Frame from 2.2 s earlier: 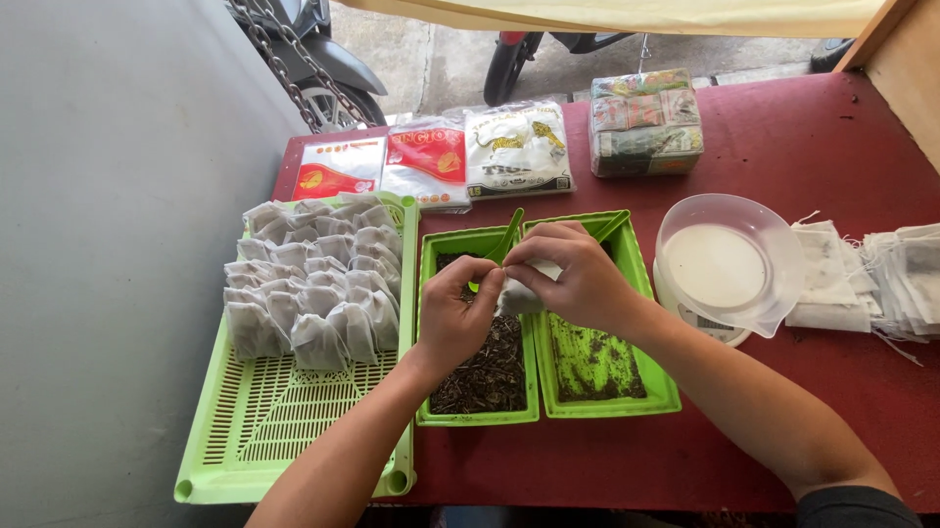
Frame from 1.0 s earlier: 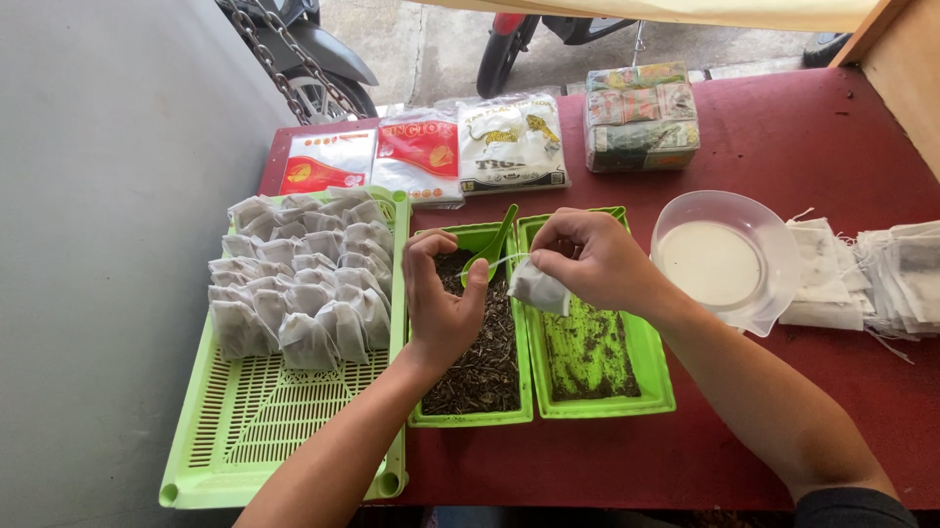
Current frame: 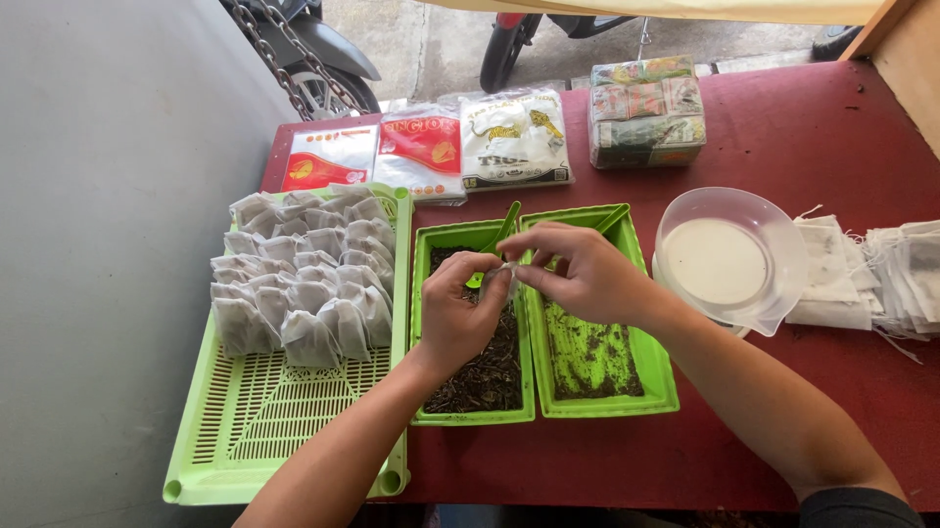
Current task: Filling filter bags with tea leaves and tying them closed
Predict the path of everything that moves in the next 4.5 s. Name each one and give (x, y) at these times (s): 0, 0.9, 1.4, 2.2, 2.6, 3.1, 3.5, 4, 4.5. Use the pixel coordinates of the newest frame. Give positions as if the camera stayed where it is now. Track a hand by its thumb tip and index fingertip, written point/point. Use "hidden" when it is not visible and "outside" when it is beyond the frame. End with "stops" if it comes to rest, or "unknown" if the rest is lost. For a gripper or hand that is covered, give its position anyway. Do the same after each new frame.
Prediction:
left hand: (505, 267)/(505, 268) (511, 268)/(508, 272) (502, 264)/(503, 268) (496, 261)/(498, 267) (496, 265)/(498, 270) (502, 271)/(503, 276) (502, 274)/(504, 279) (495, 265)/(502, 267) (484, 259)/(490, 260)
right hand: (518, 265)/(495, 251) (520, 262)/(530, 271) (516, 259)/(518, 277) (556, 222)/(555, 236) (575, 193)/(557, 221) (521, 271)/(557, 287) (531, 266)/(567, 289) (535, 248)/(565, 273) (564, 252)/(548, 235)

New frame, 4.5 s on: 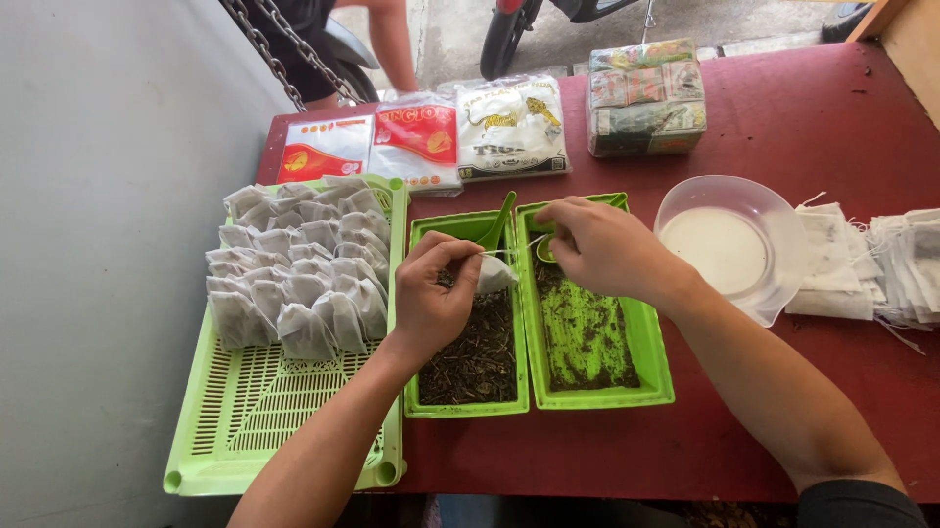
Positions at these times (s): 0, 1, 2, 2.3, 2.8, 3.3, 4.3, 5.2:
filled white tea bag: (492, 274) (483, 262) (287, 300) (271, 332) (258, 339) (263, 336) stops
left hand: (476, 250)/(482, 250) (506, 288)/(495, 272) (288, 318)/(281, 293) (262, 343)/(267, 327) (238, 351)/(237, 324) (267, 356)/(263, 364) (265, 348)/(265, 362) (269, 357)/(272, 355)
right hand: (558, 242)/(543, 224) (492, 255)/(487, 246) (287, 289)/(297, 296) (266, 317)/(251, 302) (254, 329)/(250, 318) (260, 327)/(235, 321) (270, 336)/(257, 329) (275, 314)/(258, 304)

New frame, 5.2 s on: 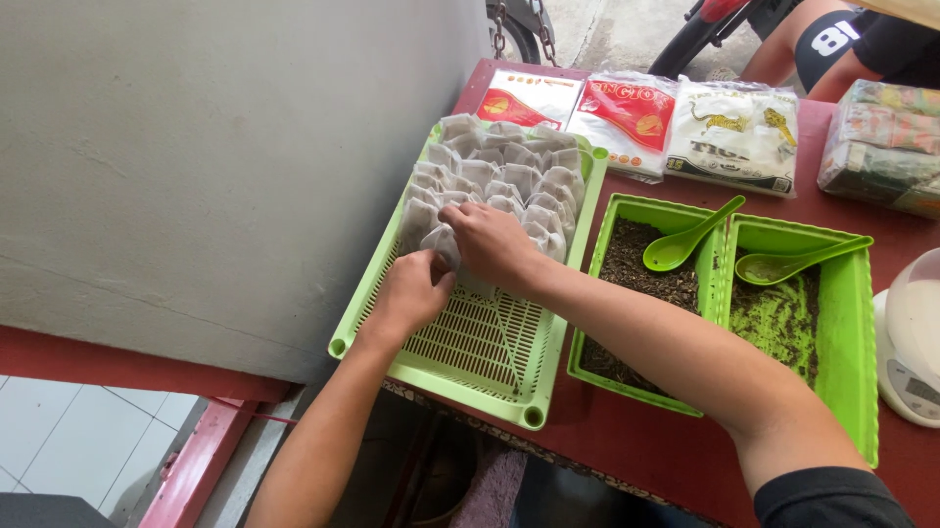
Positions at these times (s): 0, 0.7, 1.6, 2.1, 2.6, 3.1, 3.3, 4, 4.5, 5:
empty white drawstring filter bag: hidden hidden outside outside outside outside outside outside outside (836, 244)
left hand: (450, 272)/(447, 271) (457, 282)/(447, 256) (691, 293)/(730, 228) outside outside outside outside outside outside (827, 264)/(813, 269)
right hand: (459, 236)/(450, 222) (455, 261)/(453, 248) (695, 316)/(690, 264) outside outside outside outside outside outside (889, 223)/(899, 210)

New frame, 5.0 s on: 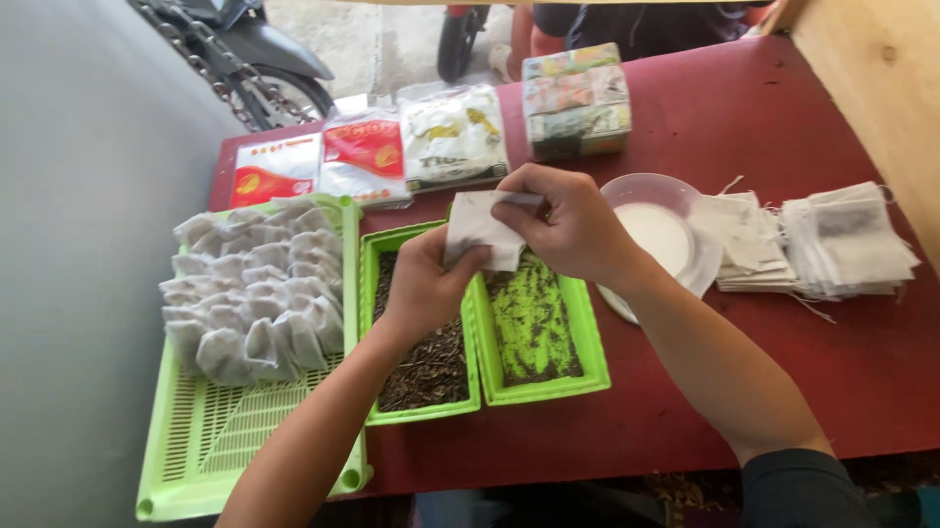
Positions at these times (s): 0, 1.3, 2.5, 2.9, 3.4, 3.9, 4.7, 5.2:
empty white drawstring filter bag: (489, 229) (477, 257) (471, 253) (475, 267) (474, 266) (476, 269) (478, 269) (474, 280)
left hand: (484, 250)/(478, 257) (478, 267)/(477, 280) (448, 253)/(457, 270) (448, 257)/(447, 253) (436, 253)/(443, 255) (454, 259)/(454, 264) (467, 267)/(460, 274) (469, 266)/(461, 275)
right hand: (495, 207)/(494, 196) (482, 258)/(509, 261) (489, 260)/(478, 233) (486, 263)/(469, 228) (490, 253)/(480, 227) (481, 264)/(463, 241) (476, 275)/(464, 255) (480, 279)/(478, 266)

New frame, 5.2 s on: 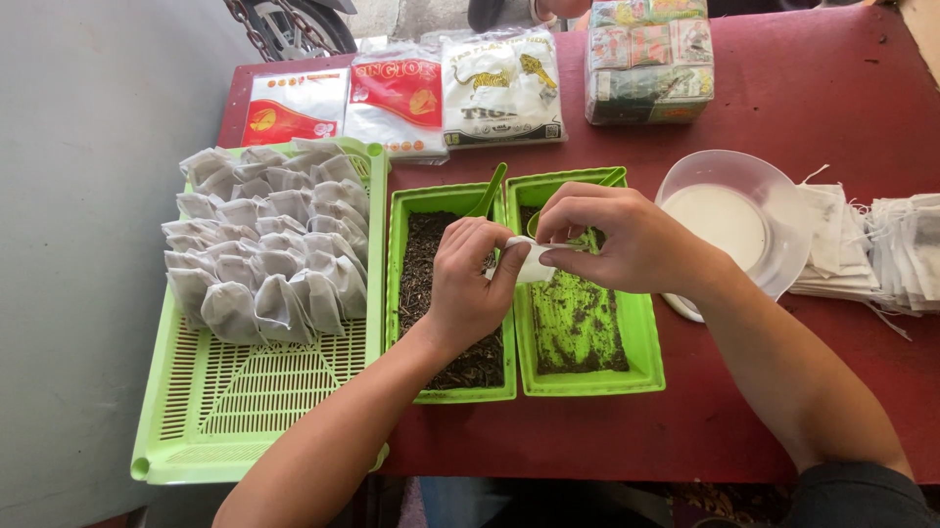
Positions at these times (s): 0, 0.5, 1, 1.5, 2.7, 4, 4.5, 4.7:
left hand: (526, 242)/(514, 251) (529, 245)/(516, 251) (529, 242)/(518, 246) (551, 281)/(528, 225) (539, 288)/(535, 225) (531, 303)/(550, 233) (524, 293)/(540, 237) (527, 297)/(540, 241)
right hand: (541, 259)/(542, 243) (541, 260)/(536, 241) (545, 265)/(555, 257) (533, 294)/(526, 259) (533, 305)/(537, 287) (550, 301)/(558, 299) (550, 296)/(579, 287) (563, 296)/(563, 299)

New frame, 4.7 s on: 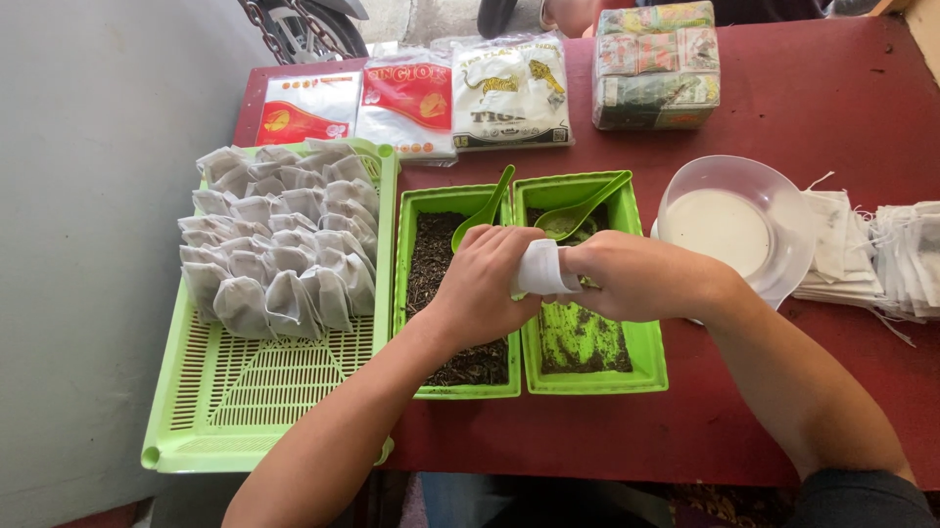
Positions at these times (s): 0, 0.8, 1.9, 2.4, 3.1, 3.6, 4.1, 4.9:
empty white drawstring filter bag: (542, 268) (537, 274) (515, 264) (470, 256) (398, 259) (398, 258) (389, 258) (372, 255)
green plastic spoon: (483, 213) (483, 213) (483, 213) (483, 213) (465, 227) (443, 252) (441, 270) (428, 274)
left hand: (533, 295)/(547, 241) (558, 299)/(556, 248) (535, 271)/(537, 233) (501, 259)/(498, 247) (440, 264)/(428, 250) (437, 254)/(425, 246) (426, 245)/(417, 244) (406, 241)/(401, 244)
right hand: (569, 295)/(569, 298) (552, 291)/(562, 279) (522, 267)/(524, 271) (543, 251)/(539, 229) (495, 207)/(496, 183) (463, 244)/(456, 241) (466, 246)/(458, 255) (445, 253)/(448, 249)

